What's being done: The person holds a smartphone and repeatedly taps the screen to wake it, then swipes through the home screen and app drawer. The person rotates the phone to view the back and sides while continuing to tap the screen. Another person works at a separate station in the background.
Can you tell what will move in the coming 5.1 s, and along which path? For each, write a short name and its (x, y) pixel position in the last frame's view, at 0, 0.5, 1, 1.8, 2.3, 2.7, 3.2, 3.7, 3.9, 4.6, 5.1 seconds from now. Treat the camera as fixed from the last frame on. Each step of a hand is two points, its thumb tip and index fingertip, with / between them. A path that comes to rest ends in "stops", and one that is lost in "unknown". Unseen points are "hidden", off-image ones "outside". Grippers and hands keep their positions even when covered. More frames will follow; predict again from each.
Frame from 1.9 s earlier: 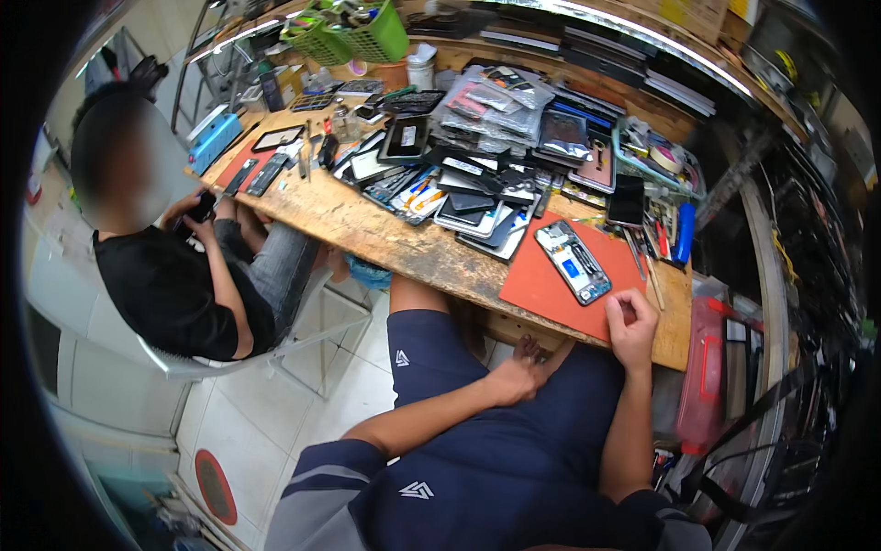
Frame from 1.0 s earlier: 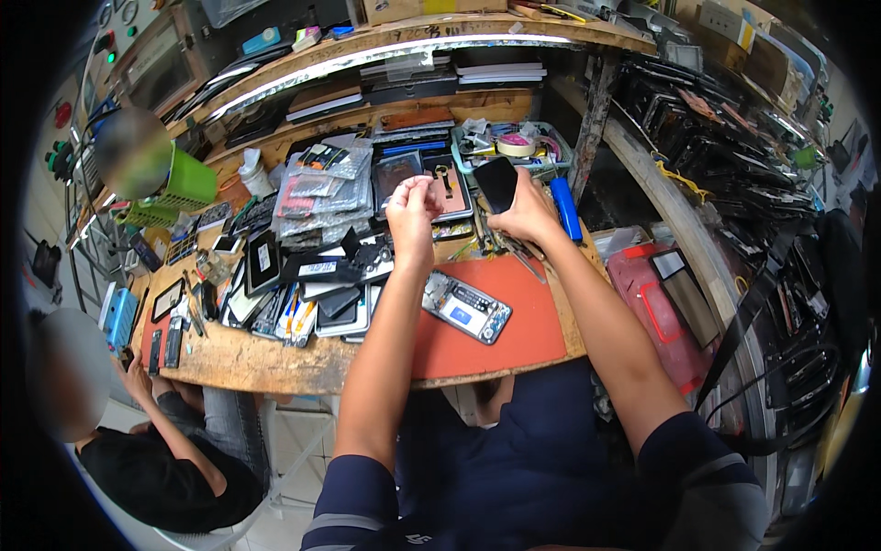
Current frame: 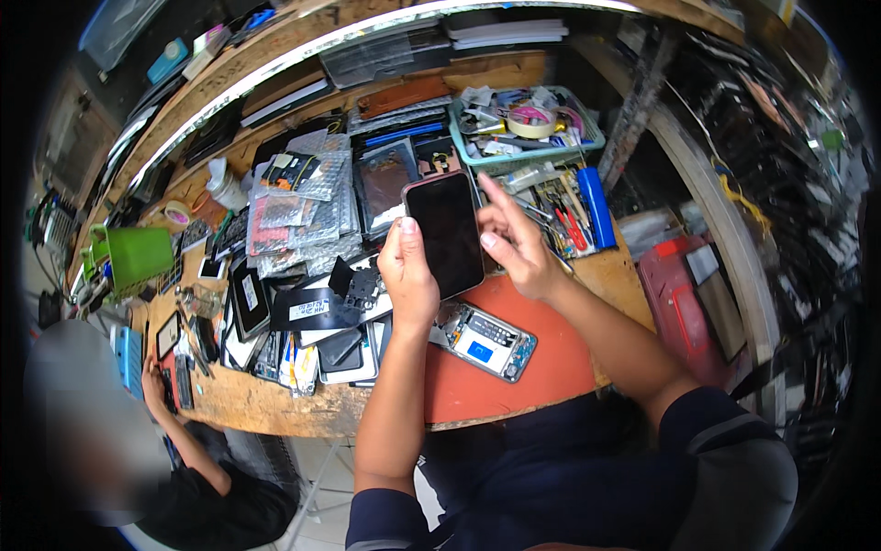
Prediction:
black smartphone in a case: (445, 234) (506, 268) (519, 256) (527, 255) (492, 238) (484, 240) (414, 230) (402, 234) (413, 232) (465, 240) (474, 239)
left hand: (406, 218)/(432, 222) (436, 222)/(465, 229) (440, 234)/(462, 233) (438, 196)/(465, 209) (409, 210)/(430, 219) (399, 206)/(425, 226) (347, 206)/(373, 210) (342, 211)/(368, 213) (353, 204)/(378, 214) (389, 205)/(416, 214) (395, 204)/(420, 210)
right hand: (487, 237)/(484, 178) (482, 251)/(497, 181) (487, 258)/(498, 191) (512, 208)/(505, 178) (490, 258)/(472, 220) (498, 279)/(475, 214) (484, 327)/(451, 308) (549, 547)/(531, 537) (511, 434)/(471, 429) (482, 271)/(457, 214) (469, 275)/(458, 230)

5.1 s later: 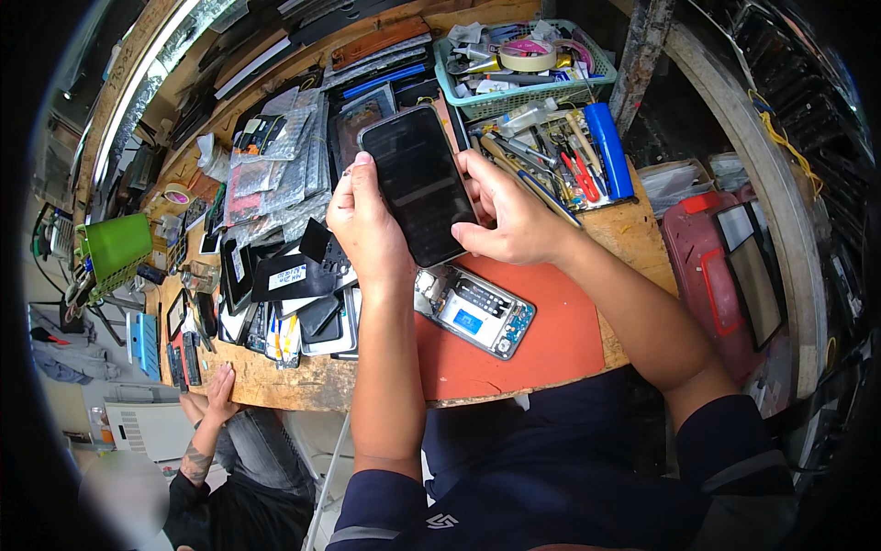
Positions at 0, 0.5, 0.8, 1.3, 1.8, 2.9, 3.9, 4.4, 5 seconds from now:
right hand: (451, 232)/(436, 179) (455, 220)/(438, 178) (446, 237)/(433, 172) (444, 223)/(439, 166) (441, 226)/(441, 157) (437, 233)/(449, 152) (460, 199)/(451, 182) (439, 241)/(448, 144) (441, 229)/(445, 152)

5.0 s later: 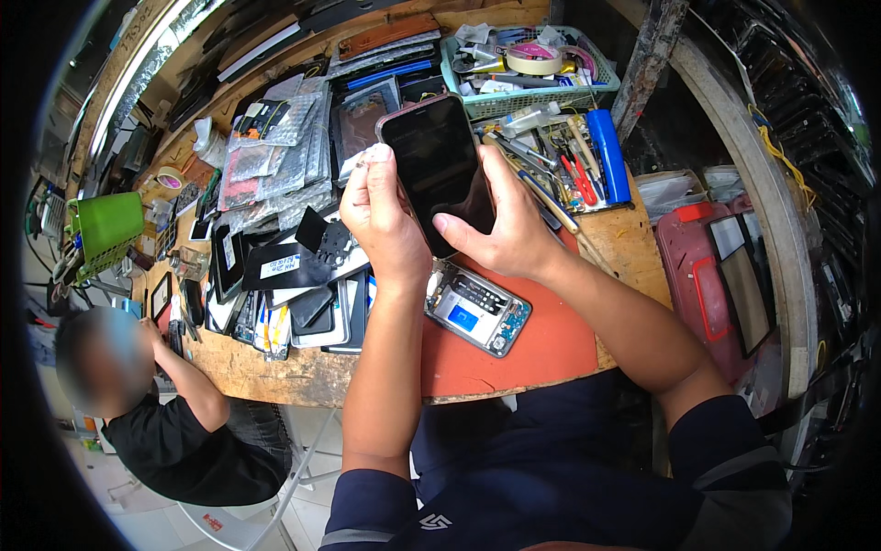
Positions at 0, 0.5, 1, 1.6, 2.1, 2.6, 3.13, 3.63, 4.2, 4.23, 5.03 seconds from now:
right hand: (443, 223)/(451, 147) (452, 223)/(453, 149) (452, 216)/(447, 157) (456, 216)/(446, 162) (445, 233)/(455, 135) (442, 237)/(454, 136) (447, 218)/(445, 150) (472, 193)/(466, 177) (484, 162)/(490, 190) stops

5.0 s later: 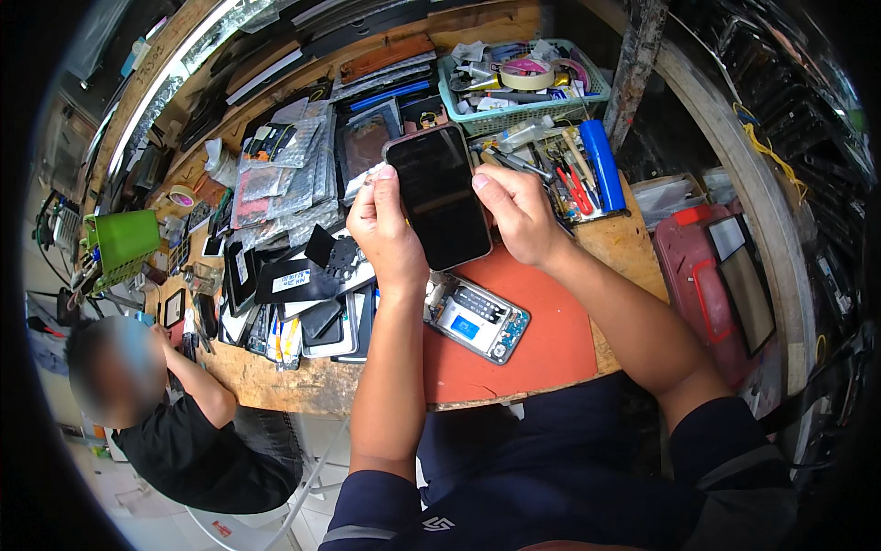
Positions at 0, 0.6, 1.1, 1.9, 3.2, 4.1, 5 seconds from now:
black smartphone in a case: (438, 197) (437, 197) (436, 196) (406, 186) (403, 188) (412, 191) (459, 190)
left hand: (383, 173)/(405, 173) (381, 173)/(406, 175) (381, 167)/(404, 170) (344, 165)/(371, 166) (344, 172)/(363, 169) (352, 170)/(376, 167) (326, 194)/(272, 180)
right hand: (477, 179)/(484, 205) (475, 177)/(487, 203) (483, 163)/(483, 185) (499, 159)/(488, 154) (505, 183)/(466, 131) (453, 220)/(443, 199) (469, 193)/(455, 185)

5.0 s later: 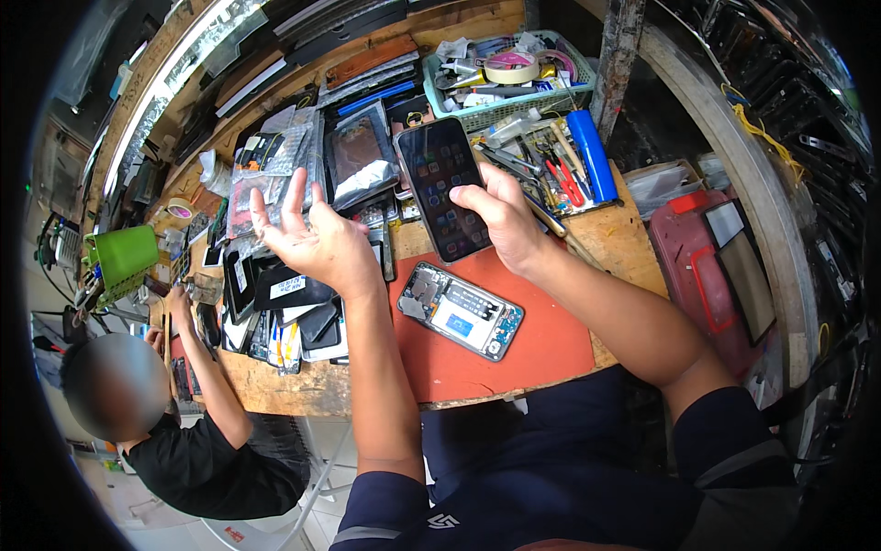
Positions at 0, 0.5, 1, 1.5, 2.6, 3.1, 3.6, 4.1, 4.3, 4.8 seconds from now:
black smartphone in a case: (446, 189) (460, 169) (443, 186) (449, 203) (405, 188) (429, 193) (427, 190) (445, 196) (437, 193) (433, 194)
left hand: (316, 200)/(263, 189) (359, 202)/(331, 179) (391, 183)/(397, 164) (409, 170)/(403, 173) (348, 168)/(382, 166) (371, 170)/(407, 171) (373, 171)/(407, 179) (391, 175)/(419, 170) (387, 173)/(417, 171) (378, 170)/(412, 177)
right hand: (456, 191)/(442, 184) (469, 176)/(458, 165) (464, 185)/(449, 182) (472, 175)/(459, 180) (442, 192)/(434, 200) (451, 202)/(441, 175) (431, 225)/(431, 161) (442, 196)/(447, 154) (435, 221)/(443, 141) (470, 167)/(443, 158)

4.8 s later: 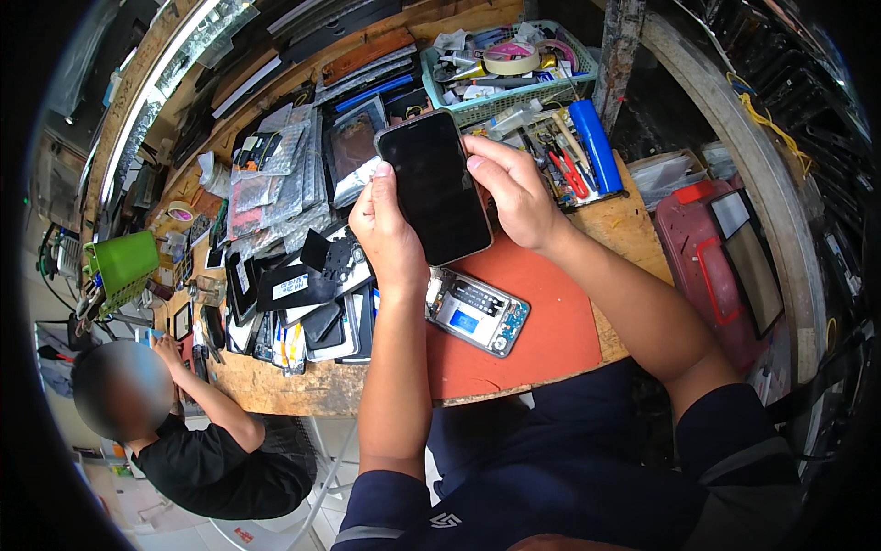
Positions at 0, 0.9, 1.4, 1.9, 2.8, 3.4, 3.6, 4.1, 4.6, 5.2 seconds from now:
left hand: (377, 166)/(412, 172) (375, 164)/(397, 206) (370, 167)/(400, 169) (366, 170)/(401, 187) (365, 169)/(394, 166) (365, 169)/(394, 167) (365, 170)/(394, 167) (367, 165)/(393, 159) (365, 166)/(401, 168) (367, 166)/(401, 161)
right hand: (472, 161)/(443, 152) (462, 169)/(453, 163) (463, 166)/(449, 166) (460, 167)/(456, 167) (458, 210)/(443, 164) (465, 218)/(439, 162) (466, 215)/(436, 161) (467, 182)/(435, 150) (466, 182)/(446, 147) (468, 187)/(446, 162)

